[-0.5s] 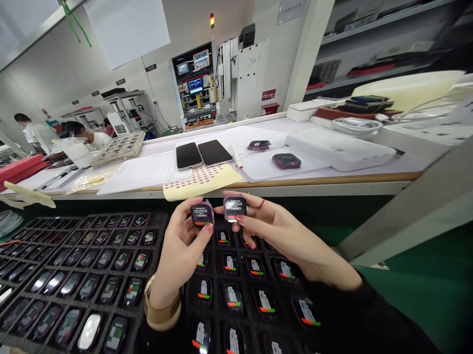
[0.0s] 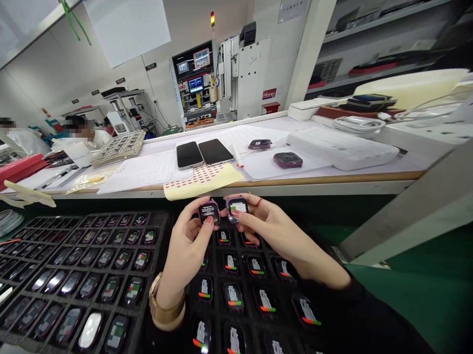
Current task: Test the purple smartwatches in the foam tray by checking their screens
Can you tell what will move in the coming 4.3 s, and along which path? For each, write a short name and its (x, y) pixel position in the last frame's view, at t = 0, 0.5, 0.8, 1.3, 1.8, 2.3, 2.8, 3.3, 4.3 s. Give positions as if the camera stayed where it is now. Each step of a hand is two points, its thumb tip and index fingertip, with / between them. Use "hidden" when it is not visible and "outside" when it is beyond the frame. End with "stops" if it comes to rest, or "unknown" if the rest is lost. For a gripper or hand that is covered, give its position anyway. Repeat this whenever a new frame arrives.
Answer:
purple smartwatch: (237, 208) (235, 210) (233, 210) (237, 209) (232, 209) (231, 210) (230, 211) stops
right hand: (227, 210)/(222, 200) (230, 206)/(221, 200) (232, 203)/(220, 200) (229, 206)/(222, 200) (234, 201)/(219, 199) (235, 200)/(218, 200) (226, 219)/(216, 201) (226, 216)/(215, 202) (224, 227)/(215, 204)

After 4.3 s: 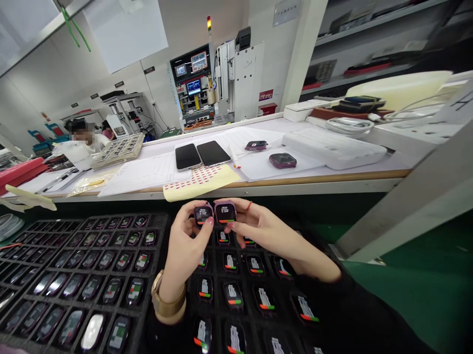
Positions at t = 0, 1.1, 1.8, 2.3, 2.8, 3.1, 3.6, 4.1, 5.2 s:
purple smartwatch: (203, 213) (217, 270) (215, 273) stops
purple smartwatch: (225, 212) (247, 275) stops
purple smartwatch: hidden (244, 223) (242, 219) (238, 218) (227, 218) (209, 229) (209, 220) (222, 225) (222, 224)
left hand: (212, 218)/(206, 206) (219, 283)/(221, 259) (213, 254)/(212, 234) (206, 239)/(213, 224) (212, 241)/(205, 214) (211, 240)/(204, 207) (219, 226)/(208, 207) (214, 228)/(223, 211) (220, 231)/(222, 207)
right hand: (223, 227)/(214, 205) (248, 291)/(239, 261) (238, 217)/(240, 213) (236, 215)/(239, 215) (221, 208)/(232, 220) (203, 214)/(217, 229) (219, 219)/(214, 220) (230, 227)/(227, 227) (221, 227)/(213, 217)

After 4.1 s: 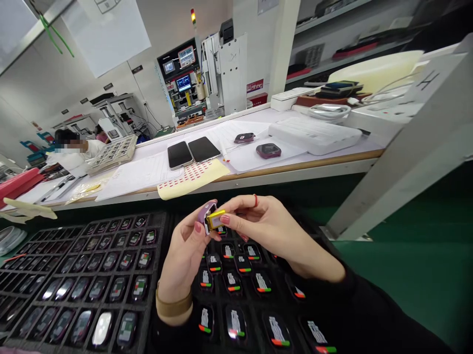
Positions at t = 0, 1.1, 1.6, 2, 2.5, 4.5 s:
purple smartwatch: (209, 216) (211, 216) (212, 217) (215, 218) (217, 216) (240, 301)
left hand: (202, 219)/(212, 203) (211, 223)/(211, 200) (212, 224)/(212, 199) (217, 226)/(213, 197) (216, 224)/(218, 200) (156, 212)/(158, 204)
right hand: (214, 217)/(215, 218) (208, 218)/(204, 210) (206, 222)/(202, 211) (210, 211)/(204, 210) (207, 217)/(206, 209) (235, 296)/(204, 286)

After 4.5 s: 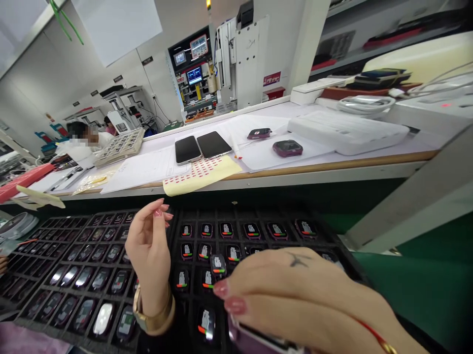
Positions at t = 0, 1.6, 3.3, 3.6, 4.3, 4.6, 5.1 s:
purple smartwatch: (259, 338) hidden hidden hidden (260, 240) (219, 224) (222, 228)

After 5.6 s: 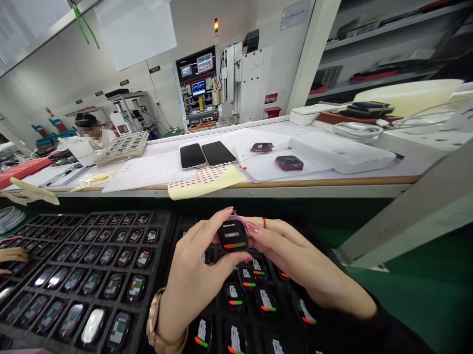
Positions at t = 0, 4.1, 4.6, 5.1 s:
purple smartwatch: (232, 234) hidden hidden (257, 222)
left hand: (248, 252)/(235, 209) (288, 321)/(237, 229) unknown

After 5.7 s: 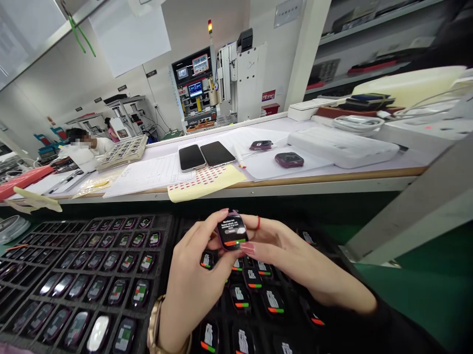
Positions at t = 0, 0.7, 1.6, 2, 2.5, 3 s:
purple smartwatch: (232, 230) (237, 229) (230, 226) (231, 228) (228, 226) (202, 213)
left hand: (234, 245)/(229, 211) (233, 241)/(238, 213) (232, 241)/(232, 211) (229, 241)/(230, 211) (225, 239)/(231, 211) (207, 225)/(198, 198)
right hand: (231, 241)/(208, 225) (228, 231)/(208, 224) (239, 216)/(210, 213) (231, 241)/(208, 218) (236, 224)/(212, 213) (233, 212)/(213, 206)

